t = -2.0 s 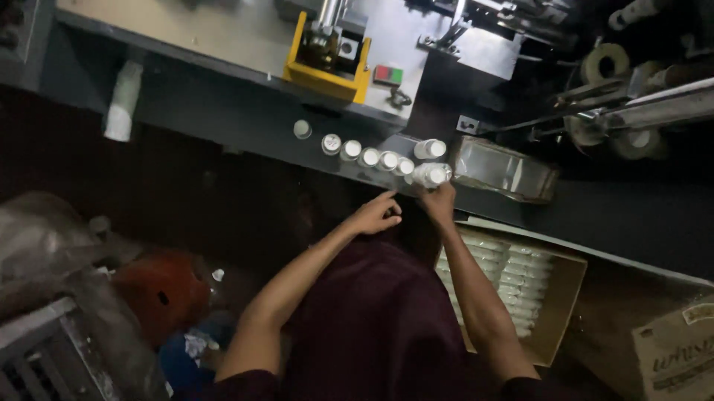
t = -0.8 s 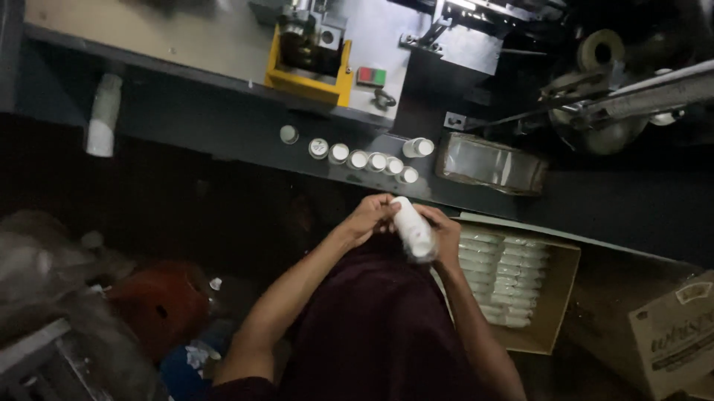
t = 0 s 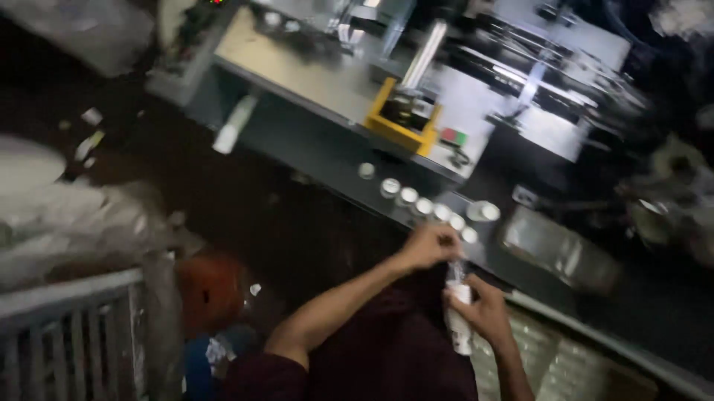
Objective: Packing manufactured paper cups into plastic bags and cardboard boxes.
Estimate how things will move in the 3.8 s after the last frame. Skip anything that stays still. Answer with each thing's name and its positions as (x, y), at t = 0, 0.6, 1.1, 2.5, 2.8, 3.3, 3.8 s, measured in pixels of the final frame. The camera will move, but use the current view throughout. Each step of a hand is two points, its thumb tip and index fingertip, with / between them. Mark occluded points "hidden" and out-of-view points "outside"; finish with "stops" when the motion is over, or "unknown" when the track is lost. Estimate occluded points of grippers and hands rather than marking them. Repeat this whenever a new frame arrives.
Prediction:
long bagged stack of white paper cups: (235, 123) (235, 123) (237, 122) (479, 299) (502, 280) (508, 284) (511, 296)
left hand: (464, 256)/(462, 254) (260, 173)/(263, 174) (229, 140)/(225, 139) (472, 267)/(472, 260) (474, 254)/(479, 251) (479, 263)/(485, 264) (471, 269)/(469, 267)
right hand: (448, 293)/(453, 280) (479, 311)/(484, 301) (427, 330)/(432, 326) (500, 340)/(497, 322) (563, 322)/(548, 304) (577, 315)/(565, 301) (476, 284)/(492, 268)

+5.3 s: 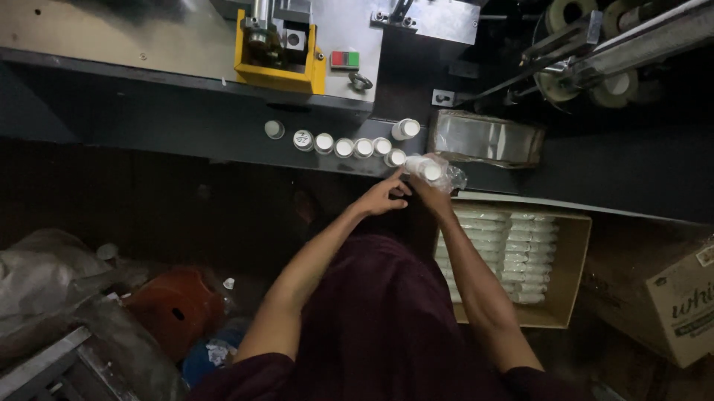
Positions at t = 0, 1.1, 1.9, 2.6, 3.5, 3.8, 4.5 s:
long bagged stack of white paper cups: (425, 169) (413, 223) (424, 243) hidden hidden hidden hidden
clear plastic bag: hidden hidden hidden hidden hidden (478, 140) (410, 192)
left hand: (405, 204)/(408, 194) (396, 197)/(395, 200) (421, 199)/(418, 197) (387, 223)/(384, 214) (363, 226)/(358, 211) (373, 225)/(369, 211) (409, 186)/(406, 195)
right hand: (412, 173)/(420, 161) (416, 216)/(418, 199) (417, 230)/(418, 218) (420, 188)/(435, 162) (413, 171)/(422, 150) (466, 138)/(465, 143) (427, 197)/(434, 175)

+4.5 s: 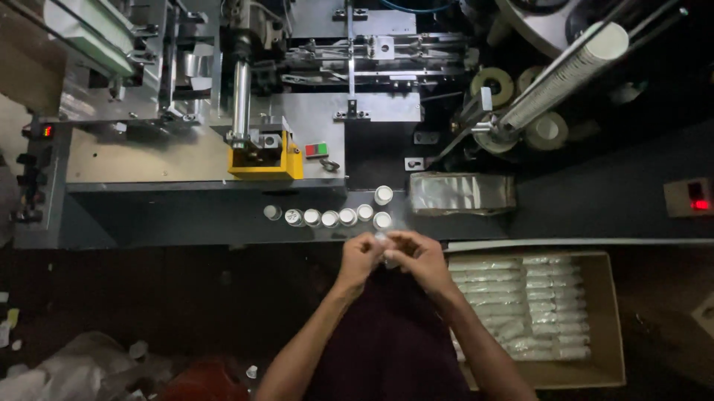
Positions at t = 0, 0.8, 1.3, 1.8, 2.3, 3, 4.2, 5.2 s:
stack of white paper cups: (382, 221) (382, 221) (390, 241) (400, 274) hidden hidden hidden hidden
clear plastic bag: (383, 244) (391, 257) (397, 234) (402, 274) hidden hidden hidden hidden
clear plastic bag: hidden hidden hidden hidden hidden hidden (387, 261) (372, 254)
left hand: (381, 238)/(381, 247) (372, 238)/(377, 236) (374, 240)/(373, 243) (387, 241)/(385, 241) (383, 256)/(380, 251) (370, 283)/(365, 272) (384, 257)/(379, 268) (365, 244)/(366, 254)
right hand: (397, 246)/(401, 225) (400, 230)/(394, 235) (397, 235)/(396, 230) (394, 244)/(387, 242) (438, 278)/(422, 260) (396, 231)/(398, 203) (398, 263)/(397, 250) (379, 271)/(372, 264)

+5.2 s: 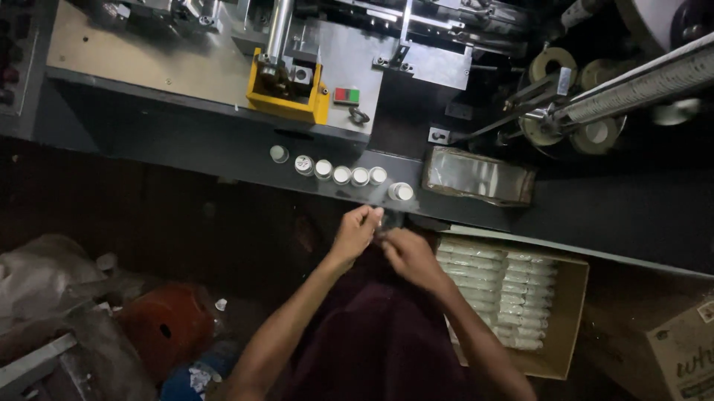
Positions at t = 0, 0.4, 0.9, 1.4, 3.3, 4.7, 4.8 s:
stack of white paper cups: (400, 192) (400, 192) (400, 192) (404, 225) hidden hidden hidden
clear plastic bag: (385, 225) (393, 258) (400, 204) (402, 206) hidden hidden hidden
tall stack of white paper cups: (636, 91) (636, 91) (636, 91) (636, 91) hidden (389, 224) (394, 216)
left hand: (380, 212)/(378, 224) (389, 225)/(388, 234) (385, 201)/(386, 196) (381, 209)/(392, 209) (364, 196)/(359, 163) (391, 239)/(387, 223) (396, 233)/(393, 219)
right hand: (389, 244)/(383, 235) (416, 234)/(410, 242) (411, 192)/(409, 190) (406, 209)/(404, 204) unknown

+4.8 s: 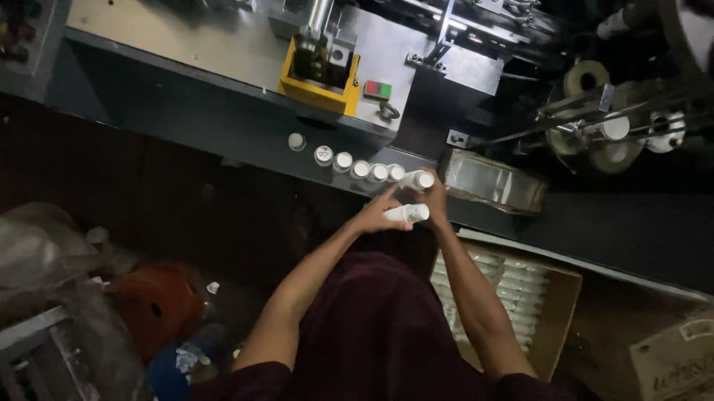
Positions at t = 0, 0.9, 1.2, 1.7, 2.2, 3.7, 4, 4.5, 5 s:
tall stack of white paper cups: (406, 213) (417, 207) (369, 198) (329, 198) (366, 209) (413, 214) (398, 217) (392, 221) (299, 171)
stack of white paper cups: (418, 179) (411, 179) (411, 179) (406, 173) (398, 179) stops
stack of white paper cups: hidden hidden hidden hidden hidden hidden (443, 212) (433, 195) (433, 195)
left hand: (406, 230)/(404, 216) (404, 229)/(399, 212) (367, 223)/(366, 204) (335, 225)/(331, 204) (361, 232)/(356, 209) (415, 231)/(413, 210) (400, 230)/(410, 205) (392, 235)/(395, 211) (311, 177)/(304, 163)
right hand: (408, 189)/(418, 170) (409, 221)/(415, 206) (407, 195)/(425, 173) (401, 183)/(408, 161) (406, 206)/(418, 180) (421, 220)/(426, 207) (423, 225)/(430, 211) (427, 215)/(448, 200) (411, 239)/(417, 230)

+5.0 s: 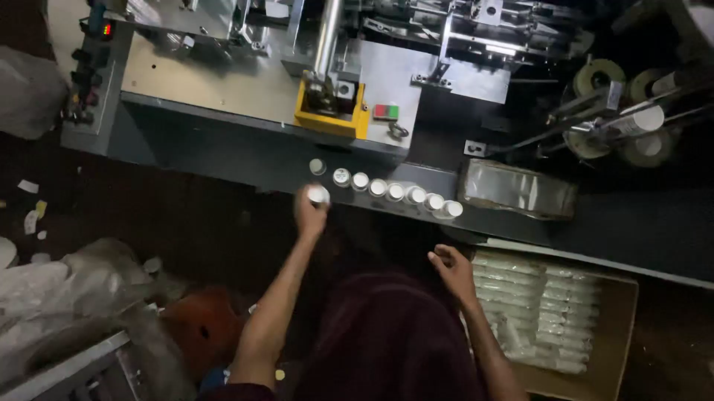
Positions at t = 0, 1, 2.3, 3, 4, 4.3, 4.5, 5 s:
stack of white paper cups: (451, 209) (451, 209) (451, 209) (441, 226) hidden hidden hidden hidden
clear plastic bag: hidden (512, 184) (474, 270) (440, 224) hidden hidden hidden hidden
clear plastic bag: hidden hidden hidden hidden hidden hidden (514, 185) (483, 212)
left hand: (328, 201)/(321, 188) (392, 247)/(391, 240) (485, 243)/(476, 246) (437, 215)/(433, 208) (471, 233)/(468, 229) (450, 232)/(447, 228) (459, 241)/(456, 233) (467, 208)/(457, 215)
right hand: (431, 255)/(436, 245) (500, 184)/(500, 182) (486, 256)/(483, 263) (444, 221)/(443, 217) (487, 260)/(489, 249) (505, 185)/(507, 185) (504, 182)/(505, 183) (506, 219)/(511, 203)

